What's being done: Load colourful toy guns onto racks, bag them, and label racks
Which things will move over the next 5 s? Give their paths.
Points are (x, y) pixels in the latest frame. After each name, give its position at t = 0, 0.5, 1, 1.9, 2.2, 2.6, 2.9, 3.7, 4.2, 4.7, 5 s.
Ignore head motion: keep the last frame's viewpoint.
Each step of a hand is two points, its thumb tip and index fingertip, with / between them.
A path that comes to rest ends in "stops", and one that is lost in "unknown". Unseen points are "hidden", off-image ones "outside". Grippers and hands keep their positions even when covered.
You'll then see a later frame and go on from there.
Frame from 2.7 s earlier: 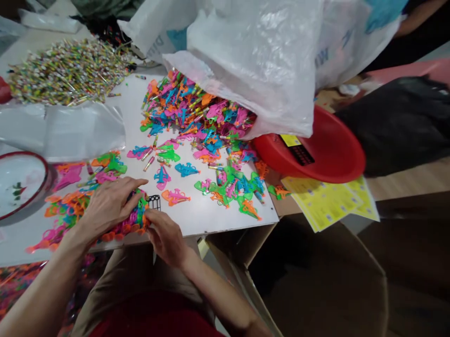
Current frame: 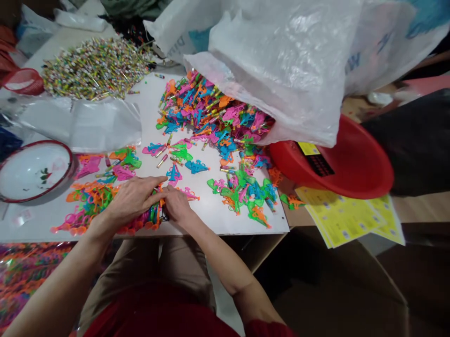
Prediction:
pink and blue toy guns: hidden hidden (213, 152) (165, 212) (170, 206) (162, 212) (165, 211) (162, 211) stops
blue and orange toy guns: hidden hidden hidden hidden hidden hidden hidden hidden (203, 126) (194, 161) (180, 195)
left hand: (167, 191)/(166, 177) (163, 190)/(165, 181) (162, 190)/(168, 181) (162, 190)/(167, 186) (161, 189)/(167, 185) (161, 189)/(166, 185) (161, 189)/(167, 184) (159, 188)/(166, 185) (162, 211)/(167, 199) (160, 212)/(166, 195) (160, 211)/(167, 191)
right hand: (163, 197)/(160, 196) (205, 146)/(202, 145) (210, 158)/(212, 160) (165, 222)/(163, 221) (166, 219)/(164, 217) (167, 221)/(163, 219) (163, 224)/(168, 202) (180, 192)/(175, 176) (208, 126)/(205, 130) (194, 172)/(193, 168) (171, 202)/(168, 195)

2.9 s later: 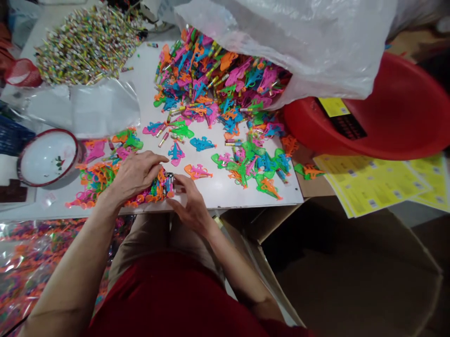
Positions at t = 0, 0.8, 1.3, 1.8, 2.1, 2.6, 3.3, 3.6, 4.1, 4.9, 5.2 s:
black rack loaded with colourful toy guns: (124, 185) (124, 185) (124, 185) (124, 185) (124, 185) (119, 188) (142, 194) (138, 193) (139, 194) (143, 178) (152, 180)
blue and orange toy guns: hidden hidden (204, 97) (194, 134) (184, 171) (167, 182) hidden hidden hidden hidden hidden
left hand: (160, 164)/(167, 160) (159, 164)/(167, 161) (163, 185)/(167, 174) (162, 186)/(166, 170) (161, 185)/(166, 165) (157, 184)/(166, 168) (126, 216)/(125, 205) (139, 216)/(142, 209) (147, 222)/(148, 210) (112, 144)/(108, 134) (125, 143)/(127, 132)
right hand: (167, 198)/(170, 177) (181, 167)/(175, 151) (209, 96)/(207, 102) (195, 146)/(194, 142) (175, 178)/(171, 173) (170, 180)/(164, 178) (178, 167)/(180, 157) (142, 172)/(141, 168) (141, 167)/(142, 166) (148, 138)/(158, 131) (154, 136)/(152, 130)

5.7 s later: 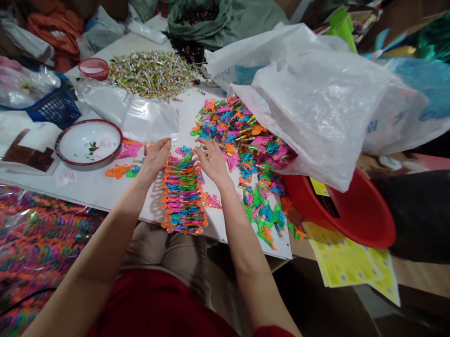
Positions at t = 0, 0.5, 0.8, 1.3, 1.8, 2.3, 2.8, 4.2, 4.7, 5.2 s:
black rack loaded with colourful toy guns: (184, 194) (183, 197) (183, 194) (184, 198) (185, 196) (187, 186) (189, 184) (189, 189) stops
clear plastic bag: hidden hidden hidden hidden hidden hidden hidden (155, 119) (157, 122) (129, 85)
left hand: (169, 144)/(172, 143) (174, 155)/(177, 161) (172, 145)/(175, 151) (179, 155)/(177, 145) (176, 185)/(170, 161) (173, 180)/(166, 159) (176, 194)/(169, 175) (176, 125)/(172, 120) (168, 100)/(164, 99) outside
right hand: (196, 149)/(195, 142) (190, 161)/(186, 162) (195, 155)/(189, 156) (180, 157)/(179, 152) (198, 181)/(195, 165) (205, 186)/(204, 171) (200, 203)/(199, 197) (212, 199)/(211, 196) unknown

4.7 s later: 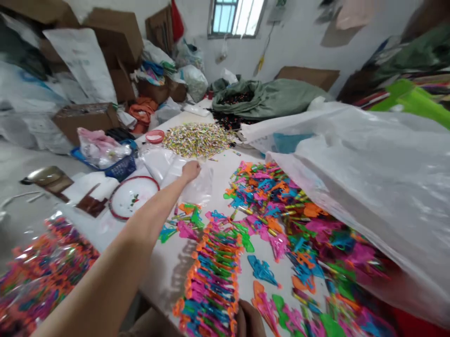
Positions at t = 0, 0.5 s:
clear plastic bag: (191, 183) (171, 196)
left hand: (205, 166)/(201, 164) (168, 138)/(162, 142)

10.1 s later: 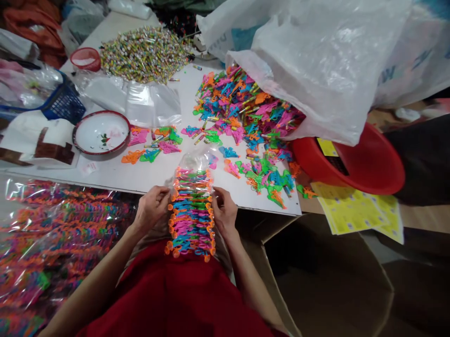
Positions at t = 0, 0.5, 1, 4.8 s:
black rack loaded with colourful toy guns: (192, 213) (191, 214) (193, 212) (197, 198)
left hand: (169, 194)/(170, 193) (170, 199)/(168, 199) (169, 199)/(167, 201) (170, 206)/(171, 208)
right hand: (211, 196)/(211, 189) (213, 203)/(211, 200) (215, 202)/(214, 196) (208, 204)/(207, 205)

